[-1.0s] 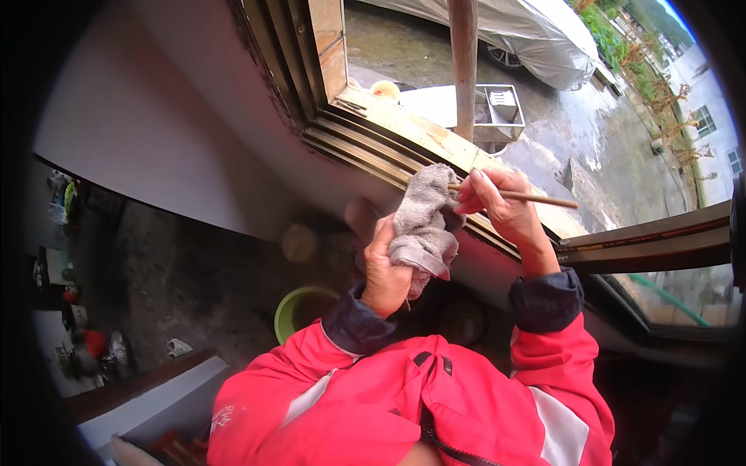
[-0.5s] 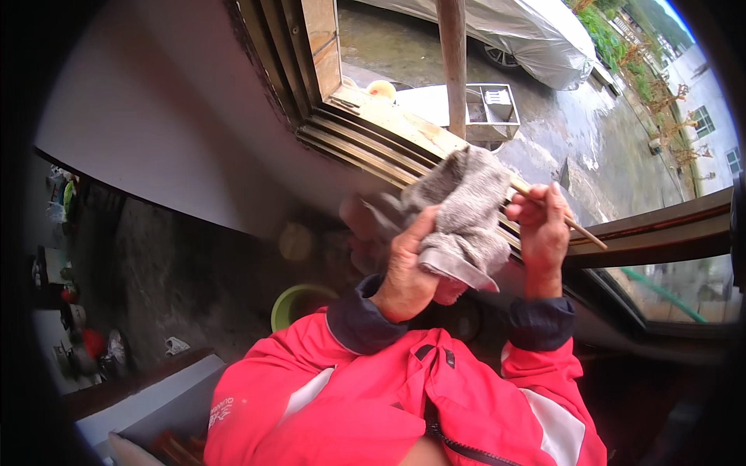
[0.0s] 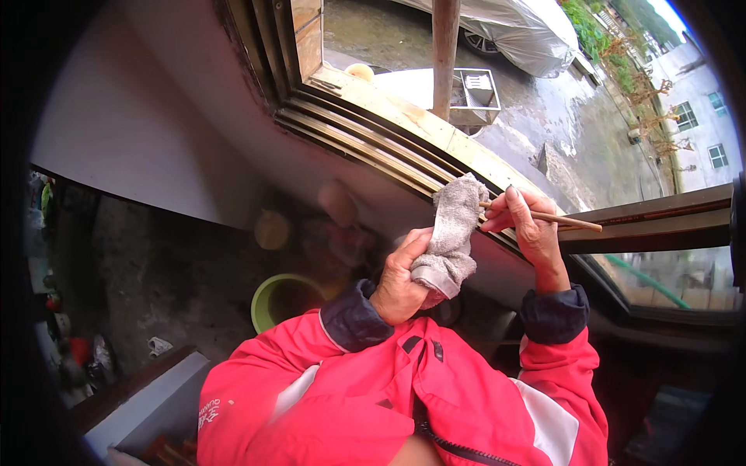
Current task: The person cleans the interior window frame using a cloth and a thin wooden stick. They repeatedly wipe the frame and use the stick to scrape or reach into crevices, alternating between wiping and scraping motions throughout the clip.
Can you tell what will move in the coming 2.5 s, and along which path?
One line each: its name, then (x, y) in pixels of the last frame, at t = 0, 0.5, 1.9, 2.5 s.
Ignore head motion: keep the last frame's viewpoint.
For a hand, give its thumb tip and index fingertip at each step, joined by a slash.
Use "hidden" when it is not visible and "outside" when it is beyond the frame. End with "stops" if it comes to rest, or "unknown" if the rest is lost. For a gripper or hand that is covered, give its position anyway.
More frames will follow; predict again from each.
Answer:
grey cleaning cloth: (452, 236) (318, 141) (309, 152) (356, 160)
thin wooden stick: (541, 216) (418, 130) (356, 104) (445, 132)
left hand: (451, 280)/(451, 235) (315, 171)/(310, 136) (295, 147)/(293, 124) (324, 157)/(331, 129)
right hand: (507, 190)/(491, 209) (395, 94)/(367, 106) (321, 91)/(322, 103) (420, 101)/(395, 108)

